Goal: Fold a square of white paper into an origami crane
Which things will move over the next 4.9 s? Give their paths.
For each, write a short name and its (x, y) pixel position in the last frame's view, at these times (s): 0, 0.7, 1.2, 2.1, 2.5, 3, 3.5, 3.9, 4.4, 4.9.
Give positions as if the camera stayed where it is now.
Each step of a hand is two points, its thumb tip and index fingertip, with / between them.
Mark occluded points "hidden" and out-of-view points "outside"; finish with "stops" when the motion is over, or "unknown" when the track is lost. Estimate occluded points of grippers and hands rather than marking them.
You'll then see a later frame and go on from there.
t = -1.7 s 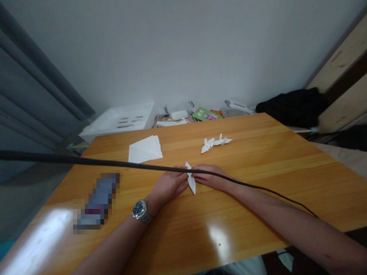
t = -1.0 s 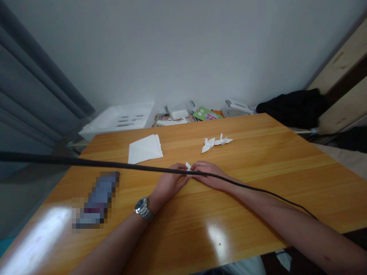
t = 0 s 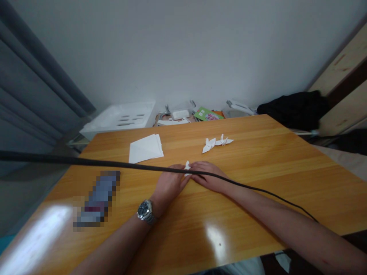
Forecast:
left hand: (190, 176)/(189, 173) (185, 174)/(188, 172) (185, 175)/(186, 174) (186, 173)/(187, 172) (186, 174)/(188, 173) (185, 170)/(186, 170) (184, 168)/(185, 169) (186, 173)/(186, 173) (185, 173)/(186, 173) (187, 177)/(190, 176)
right hand: (192, 177)/(188, 173) (196, 168)/(193, 169) (196, 169)/(192, 169) (194, 174)/(193, 172) (192, 171)/(194, 173) (192, 179)/(188, 173) (193, 170)/(191, 170) (193, 172)/(192, 172) (192, 170)/(192, 172) (192, 173)/(190, 174)

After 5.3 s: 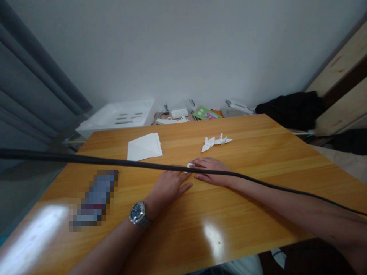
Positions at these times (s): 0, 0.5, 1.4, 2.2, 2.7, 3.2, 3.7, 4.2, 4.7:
left hand: (191, 184)/(193, 174) (191, 176)/(193, 174) (190, 174)/(190, 169) (189, 174)/(189, 170) (190, 174)/(189, 174) (191, 178)/(193, 175) (189, 180)/(194, 176) (188, 187)/(197, 177) (192, 186)/(192, 174)
right hand: (196, 176)/(190, 168) (194, 175)/(191, 169) (193, 176)/(192, 167) (194, 176)/(194, 171) (194, 174)/(194, 172) (194, 176)/(195, 177) (197, 179)/(193, 180) (199, 184)/(191, 178) (204, 187)/(195, 181)

